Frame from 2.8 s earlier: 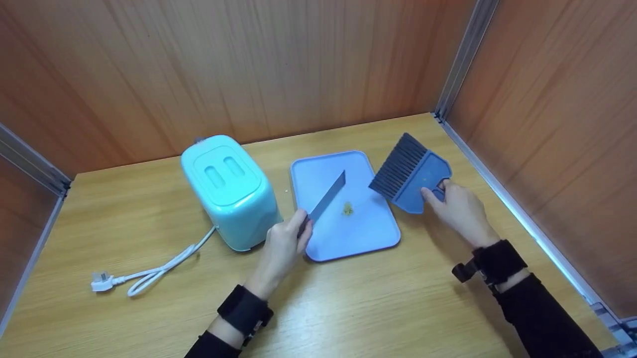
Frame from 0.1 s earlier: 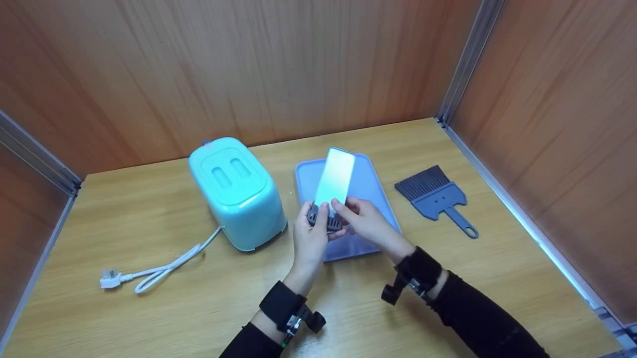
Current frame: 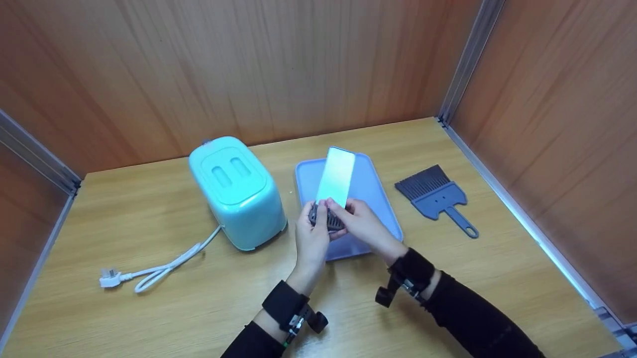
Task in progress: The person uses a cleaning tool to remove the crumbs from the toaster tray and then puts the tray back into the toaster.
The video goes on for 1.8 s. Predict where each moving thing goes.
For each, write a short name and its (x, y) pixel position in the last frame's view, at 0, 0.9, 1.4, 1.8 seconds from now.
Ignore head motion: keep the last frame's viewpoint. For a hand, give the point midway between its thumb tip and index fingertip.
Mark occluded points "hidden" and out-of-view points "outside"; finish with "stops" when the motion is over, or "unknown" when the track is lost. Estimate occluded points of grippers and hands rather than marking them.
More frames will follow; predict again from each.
metal toaster crumb tray: (334, 186) (328, 191) (322, 201) (315, 219)
left hand: (322, 203) (318, 213) (307, 210) (293, 209)
right hand: (323, 205) (318, 206) (316, 221) (313, 241)

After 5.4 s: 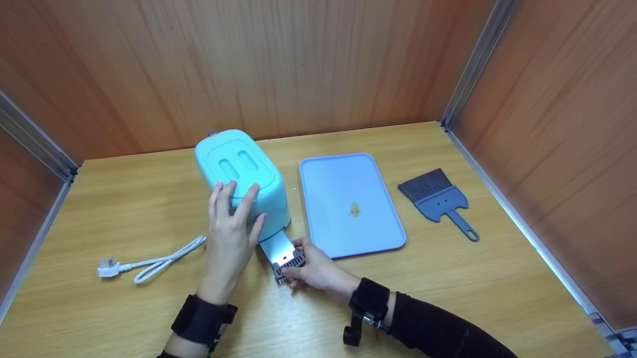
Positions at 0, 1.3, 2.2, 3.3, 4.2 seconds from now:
metal toaster crumb tray: (281, 253) (275, 240) (273, 238) stops
right hand: (280, 260) (274, 236) (274, 237) (273, 242) (265, 242)

